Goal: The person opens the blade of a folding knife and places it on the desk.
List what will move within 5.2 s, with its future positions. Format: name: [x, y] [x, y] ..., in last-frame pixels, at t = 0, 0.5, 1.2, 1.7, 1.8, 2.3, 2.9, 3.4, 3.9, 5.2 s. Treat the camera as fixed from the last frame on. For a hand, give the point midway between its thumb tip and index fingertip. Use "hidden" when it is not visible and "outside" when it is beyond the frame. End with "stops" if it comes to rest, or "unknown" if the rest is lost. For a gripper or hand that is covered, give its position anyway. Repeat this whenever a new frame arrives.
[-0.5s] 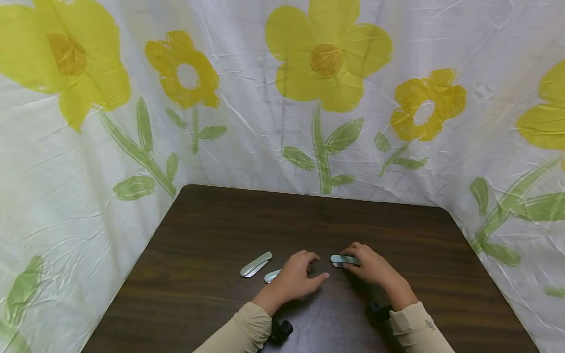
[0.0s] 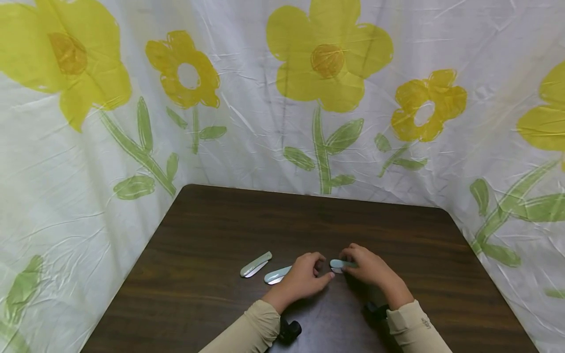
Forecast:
light blue folding knife: [343, 265] [336, 255] [329, 256] [328, 251] [327, 250] [324, 245] [318, 226] [314, 214] [311, 235] [311, 246]
left hand: [326, 267] [322, 249] [320, 245] [314, 241] [312, 239] [302, 231] [285, 216] [279, 211] [278, 229] [281, 242]
right hand: [338, 265] [329, 252] [324, 245] [323, 239] [325, 237] [326, 227] [337, 216] [334, 214] [330, 236] [330, 249]

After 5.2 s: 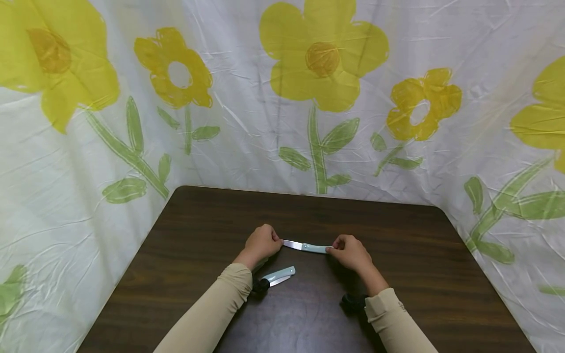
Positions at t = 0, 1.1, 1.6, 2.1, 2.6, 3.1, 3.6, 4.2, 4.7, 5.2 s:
light blue folding knife: [280, 277] [287, 274] [293, 255] [301, 250] [301, 249] [299, 248] [301, 249] [308, 239] [311, 248] [311, 267]
left hand: [277, 244] [281, 276] [292, 248] [296, 242] [298, 238] [297, 240] [297, 240] [304, 238] [306, 249] [306, 266]
right hand: [327, 250] [323, 251] [309, 250] [302, 253] [303, 250] [301, 250] [303, 248] [311, 246] [317, 255] [319, 270]

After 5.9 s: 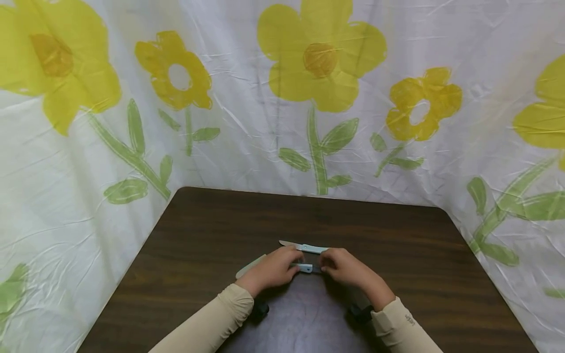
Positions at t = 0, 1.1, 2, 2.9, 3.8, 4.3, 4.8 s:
olive green folding knife: [250, 266] [261, 261] [288, 245] [299, 243] [305, 258] [303, 279] hidden
left hand: [299, 266] [256, 265] [283, 237] [296, 238] [296, 258] [293, 275] unknown
right hand: [316, 269] [311, 264] [293, 248] [303, 245] [313, 261] [312, 277] unknown

